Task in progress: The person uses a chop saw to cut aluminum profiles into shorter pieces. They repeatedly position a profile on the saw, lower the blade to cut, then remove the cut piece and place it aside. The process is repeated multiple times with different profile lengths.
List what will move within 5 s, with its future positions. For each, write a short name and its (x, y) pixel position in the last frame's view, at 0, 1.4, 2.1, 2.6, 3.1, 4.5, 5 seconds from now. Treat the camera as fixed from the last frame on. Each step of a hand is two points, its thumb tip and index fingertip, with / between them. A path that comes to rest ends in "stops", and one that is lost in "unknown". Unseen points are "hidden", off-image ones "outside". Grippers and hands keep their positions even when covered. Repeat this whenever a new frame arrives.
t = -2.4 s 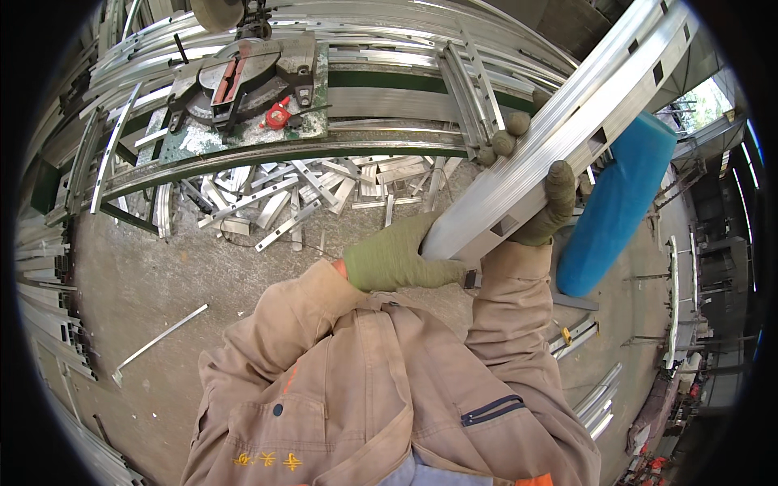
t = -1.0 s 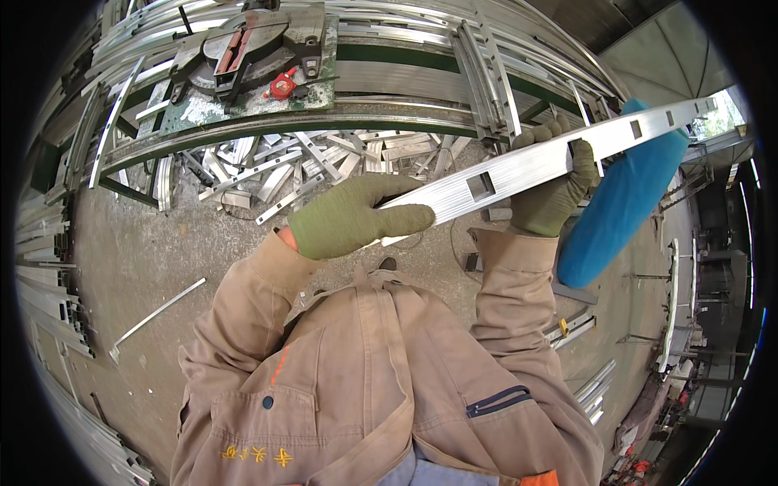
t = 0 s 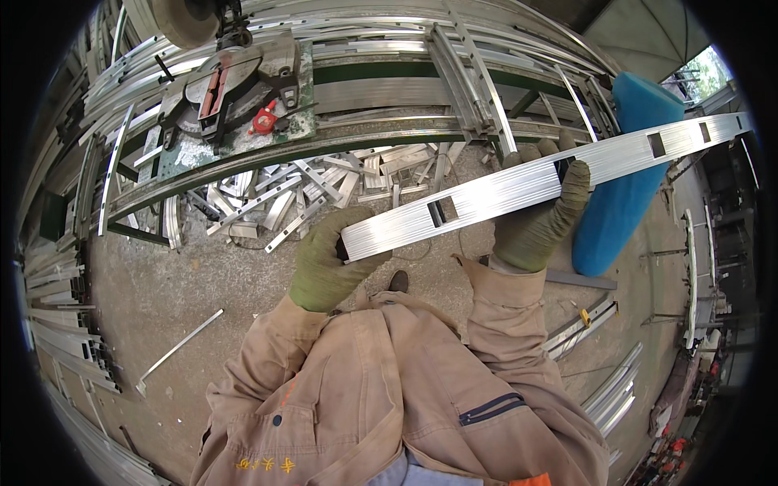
shorter aluminum profile with square holes: (547, 180) (537, 189) (527, 177) (538, 177) (586, 154) (415, 88) (351, 156)
longer aluminum profile with square holes: (541, 190) (527, 204) (516, 198) (522, 201) (569, 171) outside (494, 68)
left hand: (383, 252)/(365, 215) (408, 261)/(392, 212) (392, 252)/(375, 186) (409, 266)/(375, 170) (390, 234)/(370, 184) (458, 115)/(442, 95) (366, 121)/(348, 102)
right hand: (586, 171)/(559, 135) (590, 169)/(559, 157) (578, 155)/(553, 143) (585, 158)/(562, 152) (509, 183)/(513, 167) (400, 238)/(416, 207) (505, 214)/(512, 214)

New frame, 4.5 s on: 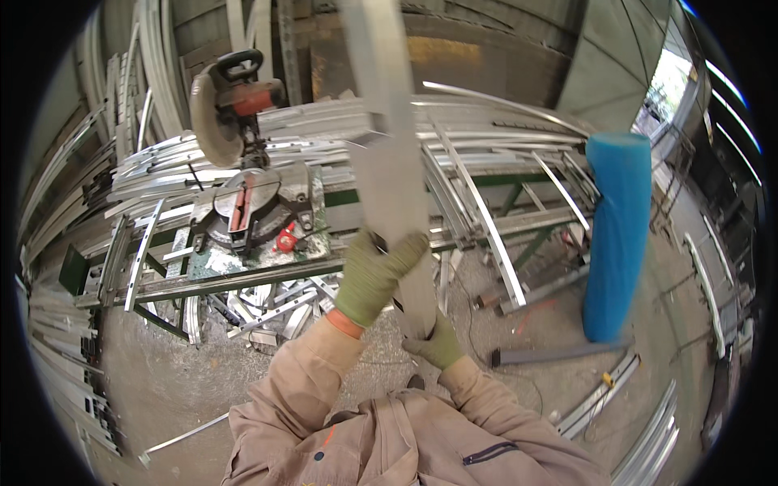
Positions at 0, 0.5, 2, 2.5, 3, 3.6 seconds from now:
shorter aluminum profile with square holes: (396, 225) (361, 273) (396, 249) (341, 228) (281, 255) (280, 279)
longer aluminum profile with square holes: (383, 97) (469, 180) (478, 160) (419, 161) (282, 231) (281, 257)
left hand: (423, 241)/(416, 225) (369, 246)/(355, 231) (384, 226)/(364, 228) (343, 197)/(326, 197) (230, 208)/(240, 211) (234, 241)/(237, 239)
right hand: (404, 335)/(415, 310) (494, 304)/(502, 303) (504, 225)/(501, 224) (441, 262)/(441, 252) (374, 310)/(375, 307) (389, 326)/(388, 324)

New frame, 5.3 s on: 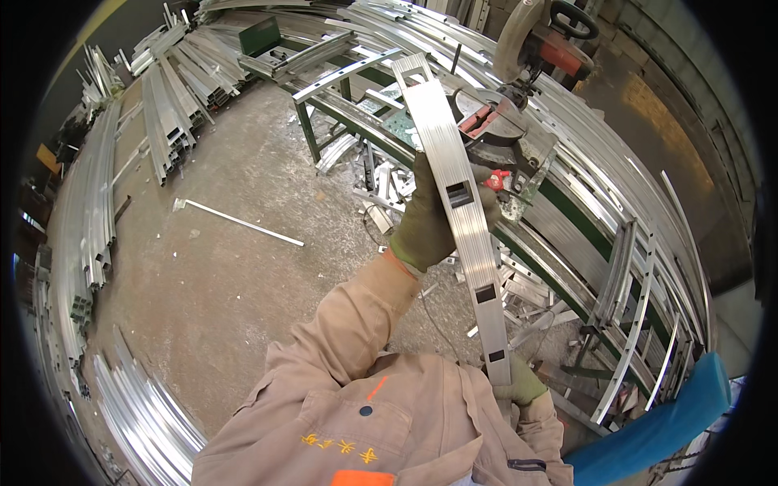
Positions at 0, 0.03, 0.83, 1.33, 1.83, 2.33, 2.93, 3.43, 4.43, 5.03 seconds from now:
shorter aluminum profile with square holes: (472, 241) (471, 242) (454, 231) (439, 212) (447, 219) (457, 208) (510, 221) (527, 226) (630, 362) (651, 347)
longer aluminum profile with square holes: (466, 231) (465, 232) (450, 233) (434, 213) (441, 218) (437, 202) (436, 189) (416, 190) (477, 266) (536, 307)
left hand: (403, 154)/(488, 166) (402, 156)/(490, 169) (400, 159)/(457, 169) (423, 235)/(475, 263) (431, 247)/(474, 276) (439, 246)/(478, 260) (436, 226)/(466, 244) (400, 207)/(436, 226) (342, 231)/(335, 219) (344, 261)/(328, 269)
right hand: (485, 393)/(485, 357) (485, 394)/(485, 358) (483, 380)/(480, 344) (468, 361)/(464, 334) (465, 367)/(462, 339) (460, 356)/(483, 319) (508, 346)/(514, 324) (507, 345)/(516, 328) (589, 349)/(597, 344) (609, 328)/(616, 326)

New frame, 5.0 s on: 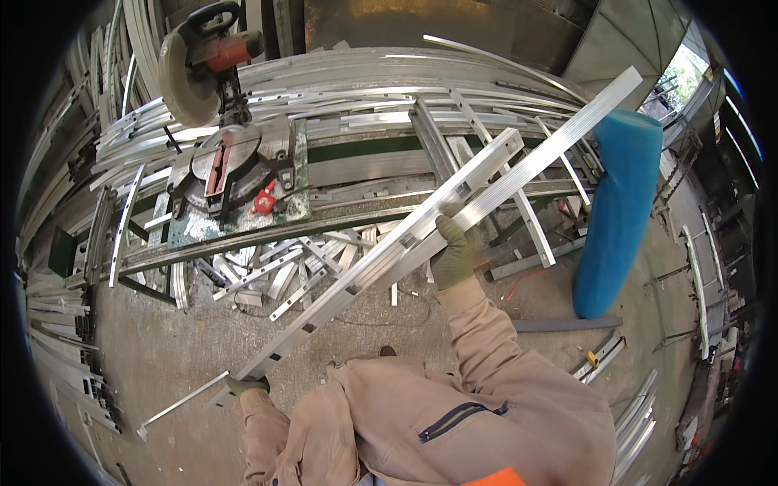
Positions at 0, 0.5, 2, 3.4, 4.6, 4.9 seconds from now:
shorter aluminum profile with square holes: (504, 188) (375, 87) (232, 204) (248, 303) (244, 309) (245, 309)
longer aluminum profile with square holes: (377, 261) (314, 210) (206, 212) (236, 303) (235, 310) (236, 309)
left hand: (239, 368)/(239, 382) (327, 274)/(326, 262) (228, 268)/(282, 243) (124, 311)/(171, 271) (125, 315)/(173, 283) (127, 315)/(173, 285)
right hand: (440, 221)/(448, 209) (316, 228)/(324, 191) (316, 307)/(320, 275) (359, 345)/(355, 313) (364, 352)/(356, 316) (367, 350)/(357, 316)

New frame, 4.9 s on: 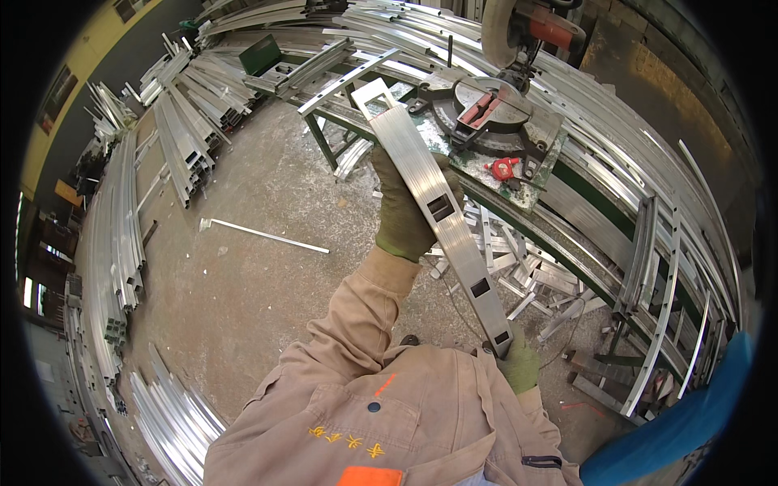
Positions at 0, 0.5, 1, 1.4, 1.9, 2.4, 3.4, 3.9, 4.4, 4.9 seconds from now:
shorter aluminum profile with square holes: (457, 243) (477, 253) (514, 265) (529, 280) (531, 282) (451, 197) (466, 216) (446, 217) (448, 220) (454, 223)
longer aluminum profile with square holes: (449, 236) (459, 242) (489, 247) (512, 256) (516, 259) (436, 201) (424, 189) stops
left hand: (369, 152)/(435, 172) (394, 184)/(457, 196) (480, 215)/(503, 218) (522, 246)/(527, 229) (521, 250)/(525, 227) (431, 210)/(473, 211) (398, 189)/(448, 189) (392, 186)/(450, 202) (390, 192)/(449, 210) (400, 202)/(459, 221)
right hand: (486, 352)/(508, 322) (485, 347)/(509, 324) (481, 345)/(498, 331) (481, 344)/(489, 337) (477, 342)/(485, 332) (485, 319)/(504, 293) (478, 329)/(496, 313) (473, 331)/(493, 309) (473, 333)/(496, 310) (473, 335)/(497, 315)

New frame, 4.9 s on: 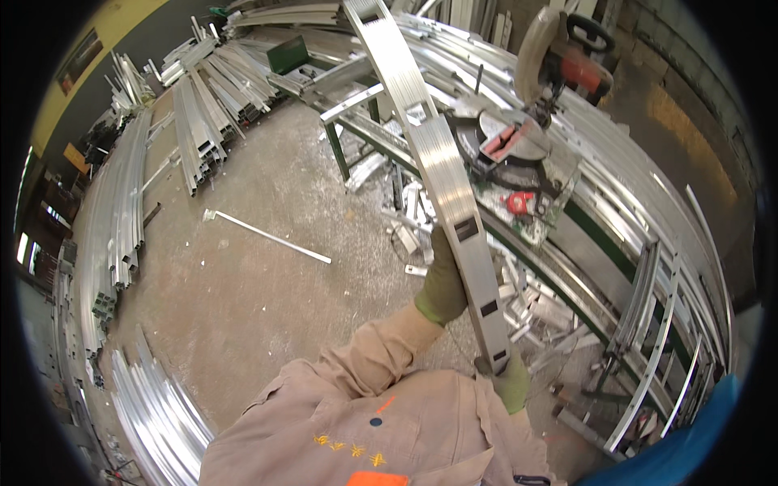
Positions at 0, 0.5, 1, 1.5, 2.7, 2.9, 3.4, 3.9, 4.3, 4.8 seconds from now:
shorter aluminum profile with square holes: (472, 255) (504, 284) (567, 274) (643, 383) (689, 353) (694, 280) (608, 227) (526, 255) (522, 263) (525, 272)
longer aluminum profile with square holes: (447, 219) (479, 224) (424, 209) (468, 279) (602, 338) (592, 308) (521, 257) (501, 234) (499, 232) (505, 250)
left hand: (429, 231)/(481, 255) (468, 273)/(502, 275) (416, 208)/(451, 222) (292, 187)/(339, 186) (477, 287)/(477, 272) (571, 321)/(574, 298) (495, 233)/(540, 262) (484, 237)/(532, 244) (488, 241)/(536, 261) (499, 265)/(538, 279)
right hand: (475, 363)/(499, 345) (473, 361)/(494, 347) (504, 362)/(523, 357) (586, 377)/(593, 375) (628, 344)/(639, 332) (624, 308)/(636, 289) (559, 354)/(580, 334) (509, 366)/(533, 348) (502, 367)/(524, 350) (494, 366)/(520, 354)

